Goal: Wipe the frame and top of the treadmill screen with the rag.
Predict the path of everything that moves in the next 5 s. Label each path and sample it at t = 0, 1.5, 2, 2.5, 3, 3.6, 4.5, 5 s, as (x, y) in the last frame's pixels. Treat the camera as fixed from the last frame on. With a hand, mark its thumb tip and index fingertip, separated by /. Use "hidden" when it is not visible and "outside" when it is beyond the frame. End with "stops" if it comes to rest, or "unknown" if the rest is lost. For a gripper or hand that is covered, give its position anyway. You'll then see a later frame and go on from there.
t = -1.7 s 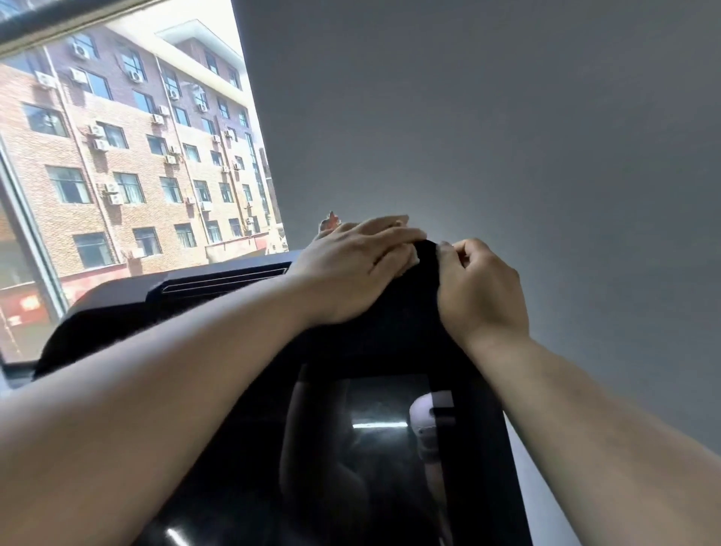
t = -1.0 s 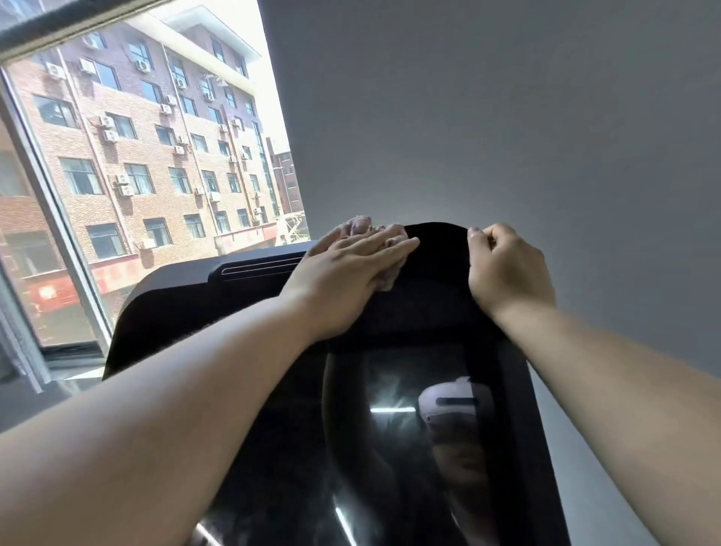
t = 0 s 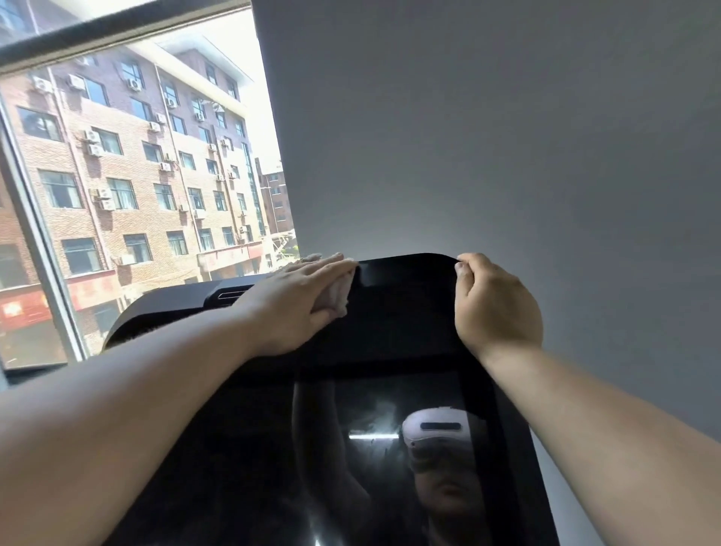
pale pinkish-gray rag: (330, 290) hidden (295, 303) (286, 272) (150, 294) (176, 302) (140, 308) (119, 311)
left hand: (343, 307)/(357, 253) (279, 254)/(273, 288) (300, 291)/(328, 260) (348, 263)/(359, 261) (216, 271)/(236, 280) (185, 275)/(172, 304) (212, 278)/(237, 278) (127, 317)/(148, 292)
right hand: (466, 261)/(460, 258) (357, 249)/(363, 260) (374, 252)/(364, 254) (360, 265)/(368, 260) (354, 258)/(364, 260) (224, 301)/(250, 270) (231, 268)/(249, 270) (222, 273)/(250, 268)

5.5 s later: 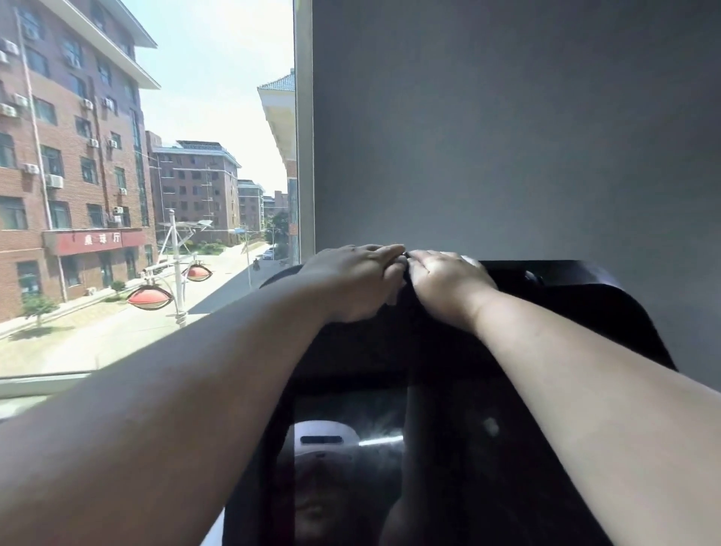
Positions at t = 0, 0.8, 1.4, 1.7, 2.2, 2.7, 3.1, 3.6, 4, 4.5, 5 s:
pale pinkish-gray rag: (390, 290) (373, 284) (361, 280) (328, 276) (275, 302) (262, 334) (299, 284) (252, 365) (283, 306) (261, 469) (270, 337)
right hand: (411, 253)/(401, 248) (416, 250)/(403, 258) (419, 245)/(403, 252) (414, 247)/(406, 260) (325, 272)/(321, 252) (319, 272)/(311, 254) (324, 272)/(314, 256) (318, 282)/(318, 267) (364, 352)/(355, 300) (348, 452)/(341, 382) (410, 462)/(400, 396)

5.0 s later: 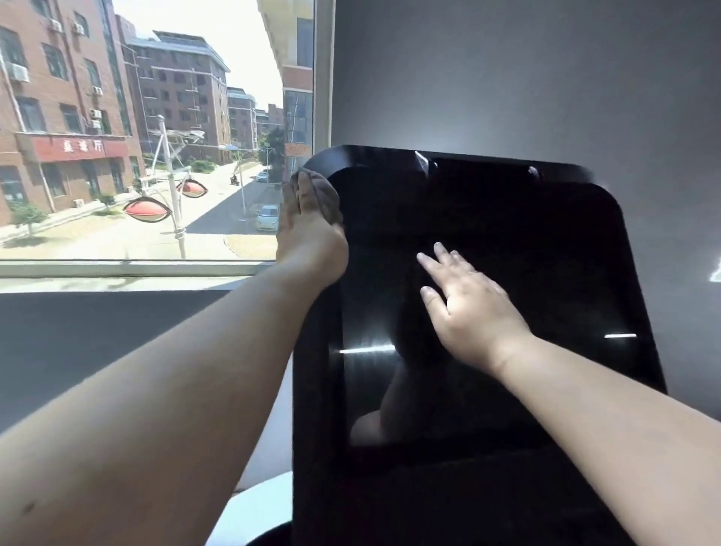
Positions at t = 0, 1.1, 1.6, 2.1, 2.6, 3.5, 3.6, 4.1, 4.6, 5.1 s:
pale pinkish-gray rag: (319, 200) (301, 274) (292, 322) (299, 296) (298, 371) (299, 491) outside outside outside (386, 516)
left hand: (334, 218)/(297, 172) (233, 349)/(253, 332) (236, 371)/(256, 355) (217, 406)/(239, 388) (263, 440)/(278, 424) (275, 503)/(291, 516) (286, 518)/(298, 526) outside/(296, 545) outside/(294, 533) (279, 501)/(287, 464)
right hand: (425, 284)/(420, 245) (307, 276)/(305, 254) (288, 330)/(289, 283) (302, 302)/(309, 254) (303, 376)/(304, 325) (307, 508)/(298, 448) outside/(283, 512) outside outside (431, 522)/(415, 482)

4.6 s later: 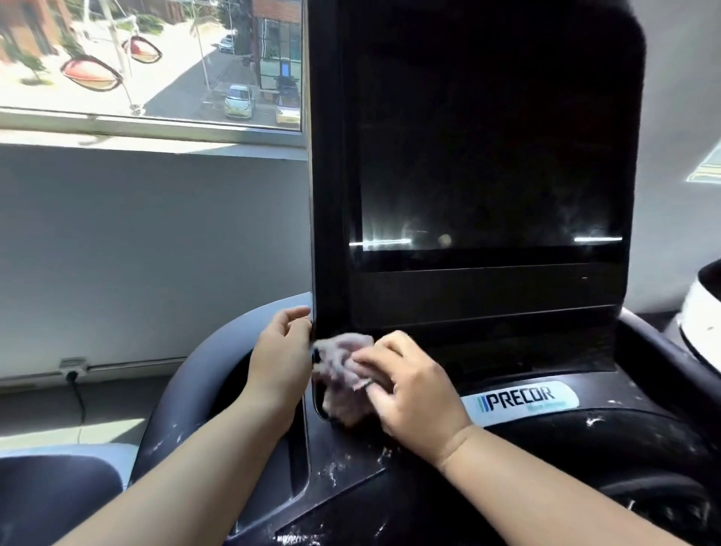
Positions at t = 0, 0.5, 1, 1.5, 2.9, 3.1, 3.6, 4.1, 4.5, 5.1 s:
pale pinkish-gray rag: (346, 375) (391, 301) (458, 290) (474, 294) (456, 344) (374, 363) (400, 377) (550, 352) (619, 367) (493, 241)
left hand: (302, 323)/(318, 310) (305, 284)/(309, 260) (347, 286)/(369, 236) (391, 288)/(419, 250) (447, 346)/(459, 323) (318, 365)/(320, 339) (346, 352)/(355, 332) (466, 365)/(479, 358) (498, 366)/(514, 355) (495, 234)/(505, 231)
right hand: (364, 375)/(353, 360) (428, 302)/(416, 278) (474, 307)/(461, 280) (489, 311)/(482, 285) (467, 361)/(460, 344) (398, 361)/(374, 352) (422, 396)/(415, 381) (567, 353)/(563, 342) (634, 357)/(633, 355) (532, 226)/(518, 208)

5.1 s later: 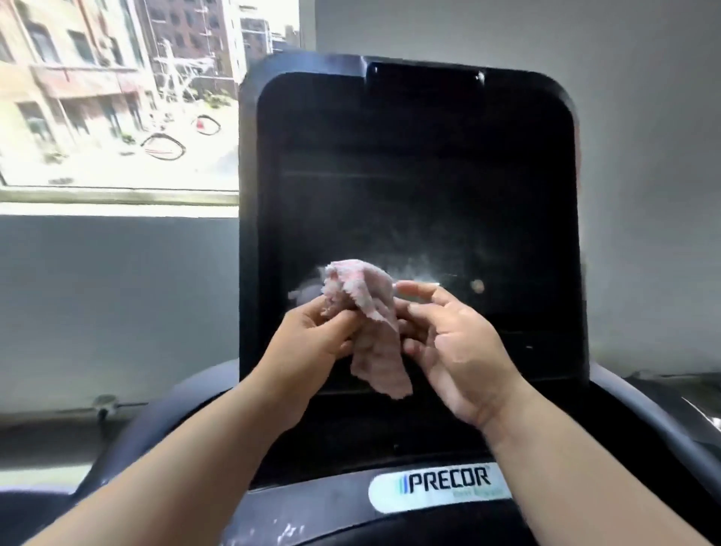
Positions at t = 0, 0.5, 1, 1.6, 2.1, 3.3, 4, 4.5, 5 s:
pale pinkish-gray rag: (366, 321) (227, 305) (154, 352) (223, 402) (241, 373) (228, 338) (229, 258) (230, 197) (237, 241)
left hand: (368, 314)/(380, 311) (213, 247)/(226, 259) (156, 332)/(159, 336) (218, 374)/(257, 387) (240, 378)/(256, 362) (228, 341)/(235, 310) (221, 241)/(245, 226) (223, 187)/(248, 183) (241, 251)/(236, 224)
right hand: (405, 306)/(391, 289) (239, 275)/(257, 270) (257, 250)/(252, 239) (235, 306)/(234, 281) (236, 304)/(236, 288) (234, 300)/(229, 270) (254, 235)/(253, 189) (262, 235)/(260, 192) (266, 236)/(262, 192)

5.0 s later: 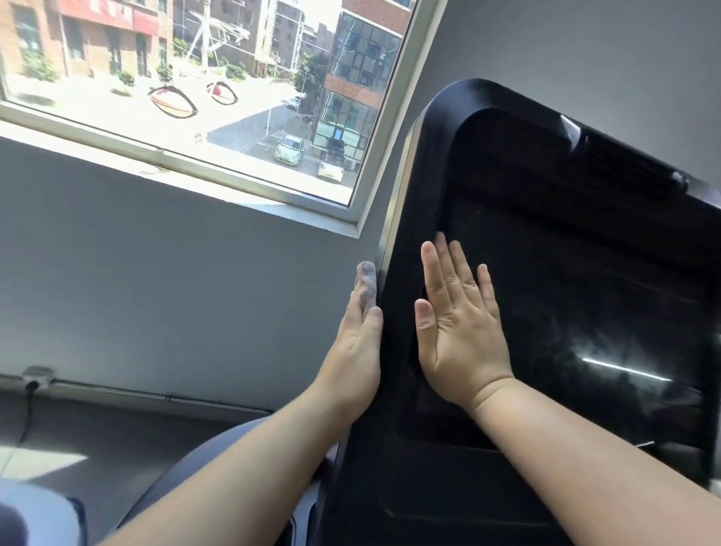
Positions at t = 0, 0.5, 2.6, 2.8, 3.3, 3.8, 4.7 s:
pale pinkish-gray rag: (367, 287) (384, 240) hidden hidden (539, 67) (598, 114) (673, 174)
left hand: (374, 304)/(366, 264) (401, 269)/(384, 214) (552, 86)/(505, 99) (580, 95)/(538, 118) (537, 84)/(546, 65) (682, 136)/(596, 152) outside/(675, 169)
right hand: (421, 298)/(430, 243) (423, 282)/(423, 237) (612, 123)/(591, 102) (636, 125)/(601, 121) (647, 130)/(606, 135) (718, 177)/(696, 203) outside/(677, 183)

